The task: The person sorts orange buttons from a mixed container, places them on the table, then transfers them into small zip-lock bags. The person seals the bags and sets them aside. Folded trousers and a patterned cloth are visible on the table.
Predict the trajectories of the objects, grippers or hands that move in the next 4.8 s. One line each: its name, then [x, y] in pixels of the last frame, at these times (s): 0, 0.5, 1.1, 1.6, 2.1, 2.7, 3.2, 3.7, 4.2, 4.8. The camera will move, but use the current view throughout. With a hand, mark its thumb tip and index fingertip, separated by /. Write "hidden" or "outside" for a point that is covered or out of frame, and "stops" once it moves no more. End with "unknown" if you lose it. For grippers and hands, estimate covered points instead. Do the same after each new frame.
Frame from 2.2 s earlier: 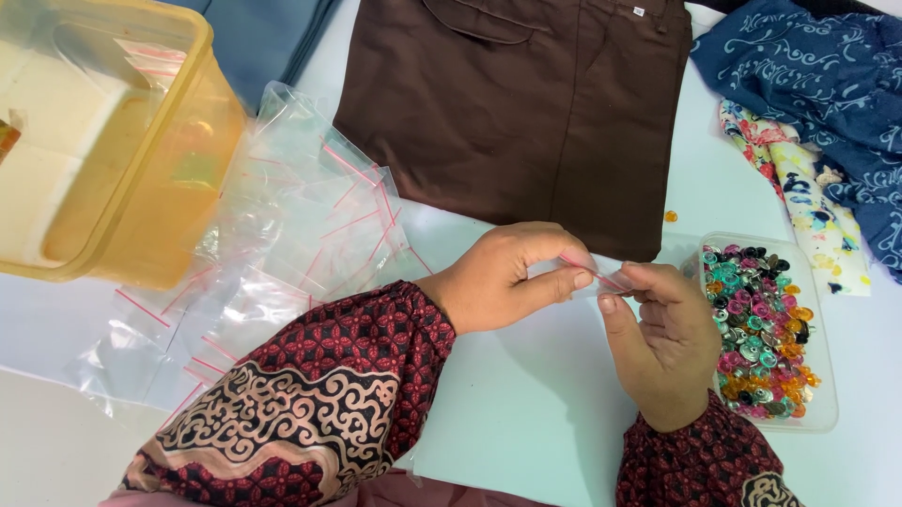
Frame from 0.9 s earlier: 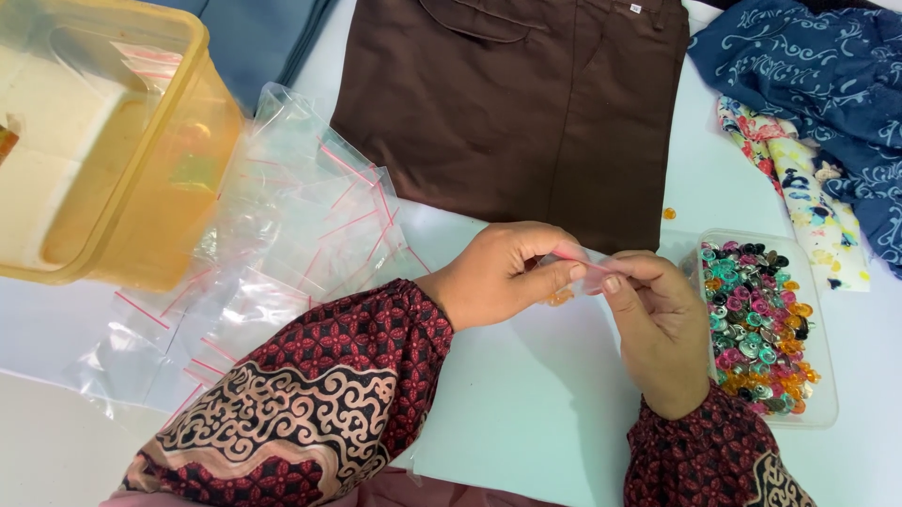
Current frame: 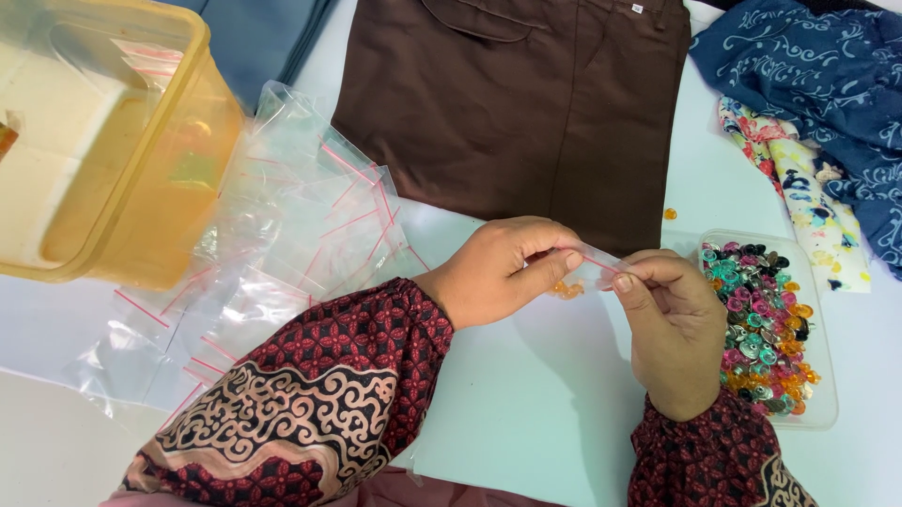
left hand: [579, 260]/[587, 267] [580, 265]/[576, 274] [580, 264]/[582, 265] [576, 268]/[579, 269] [573, 269]/[575, 273] [570, 273]/[575, 278] [583, 286]/[587, 261] [586, 281]/[586, 286] [582, 288]/[584, 297] [575, 298]/[576, 297]
right hand: [618, 273]/[624, 275] [624, 271]/[628, 274] [617, 281]/[621, 279] [621, 279]/[621, 280] [619, 279]/[619, 277] [608, 286]/[609, 288] [631, 280]/[630, 277] [609, 284]/[611, 281] [613, 289]/[610, 296] [642, 278]/[642, 264]

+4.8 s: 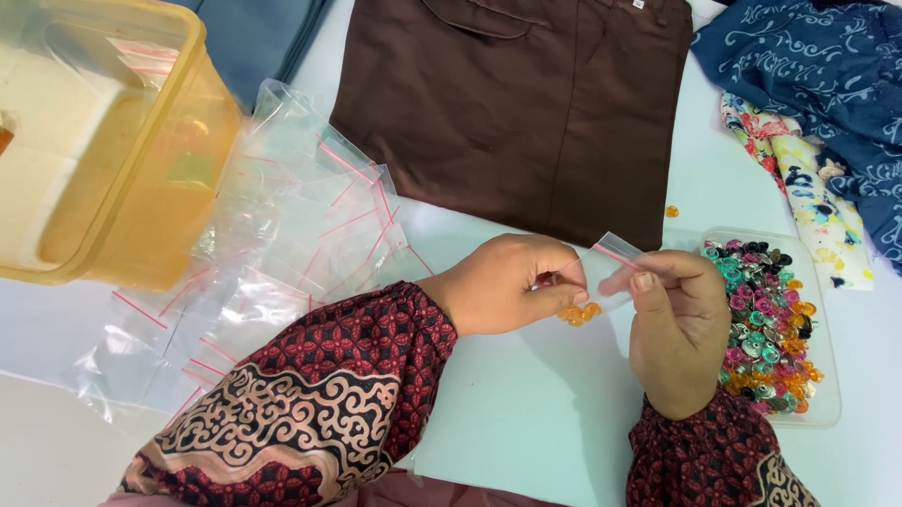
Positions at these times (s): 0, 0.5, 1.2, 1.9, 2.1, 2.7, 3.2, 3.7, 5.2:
small zip-lock bag of orange buttons: [605, 276] [608, 235] [615, 234] [613, 226] [607, 225] [602, 230] [579, 242] [571, 243] [597, 244]
left hand: [577, 294]/[578, 293] [573, 270]/[581, 251] [572, 285]/[582, 255] [580, 274]/[583, 269] [576, 258]/[571, 270] [590, 281]/[587, 270] [572, 249]/[573, 224] [566, 234]/[557, 232] [552, 248]/[554, 251]
right hand: [645, 273]/[645, 260] [591, 291]/[622, 234] [589, 290]/[622, 236] [592, 284]/[607, 246] [591, 280]/[600, 248] [590, 284]/[593, 258] [589, 286]/[593, 249] [576, 301]/[595, 240] [618, 277]/[651, 219]

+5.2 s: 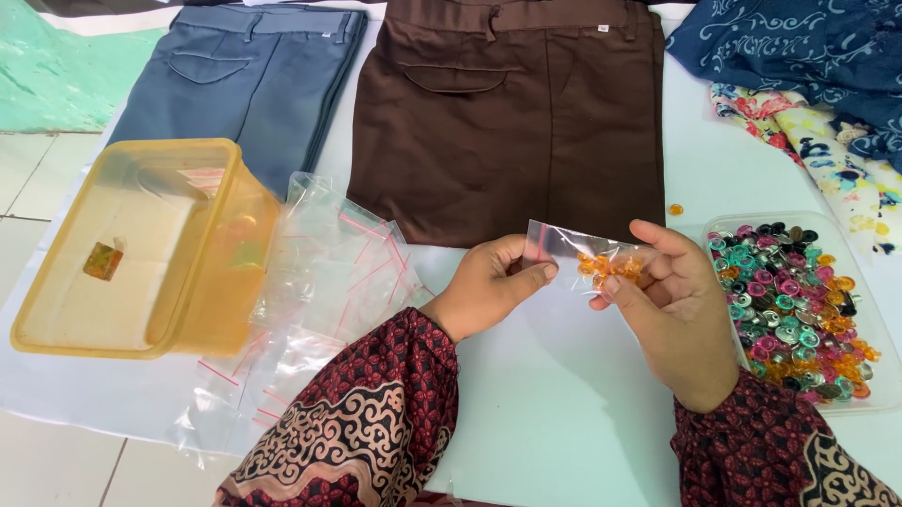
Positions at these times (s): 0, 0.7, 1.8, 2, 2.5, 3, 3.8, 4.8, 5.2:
small zip-lock bag of orange buttons: [588, 259] [584, 260] [578, 270] [573, 282] [573, 282] [569, 270] [576, 258] [598, 226] [581, 235]
left hand: [547, 270]/[550, 272] [551, 270]/[552, 273] [559, 277]/[556, 279] [559, 285]/[560, 286] [560, 286]/[564, 285] [552, 264]/[549, 269] [564, 273]/[551, 235] [566, 276]/[571, 265] [517, 302]/[523, 294]
right hand: [612, 287]/[634, 226] [608, 294]/[625, 241] [596, 298]/[598, 265] [580, 306]/[576, 277] [581, 305]/[574, 279] [591, 296]/[587, 284] [596, 283]/[590, 275] [614, 254]/[614, 246] [585, 204]/[582, 203]

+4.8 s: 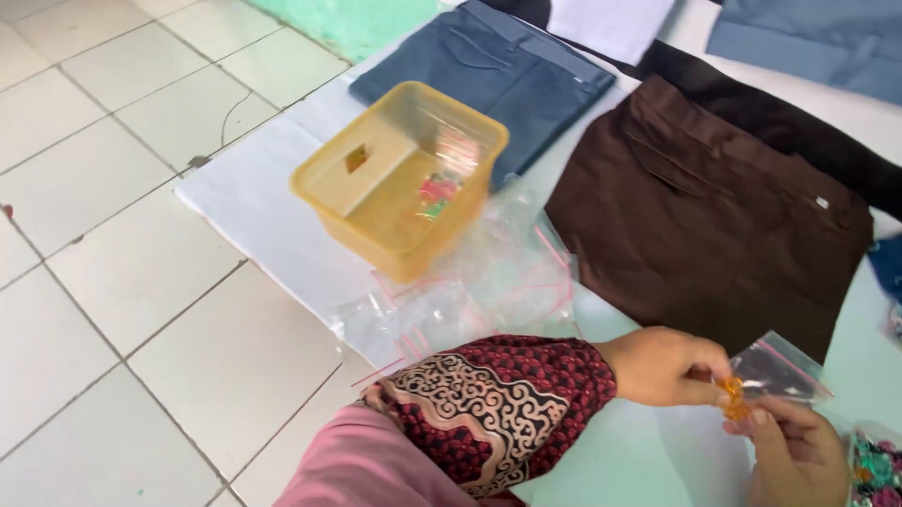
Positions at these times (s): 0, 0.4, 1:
small zip-lock bag of orange buttons: [768, 376] [751, 374] [487, 172]
left hand: [726, 400]/[725, 391] [695, 396]/[685, 390] [447, 197]/[453, 183]
right hand: [759, 406]/[762, 400] [746, 348]/[736, 344] [519, 177]/[530, 142]

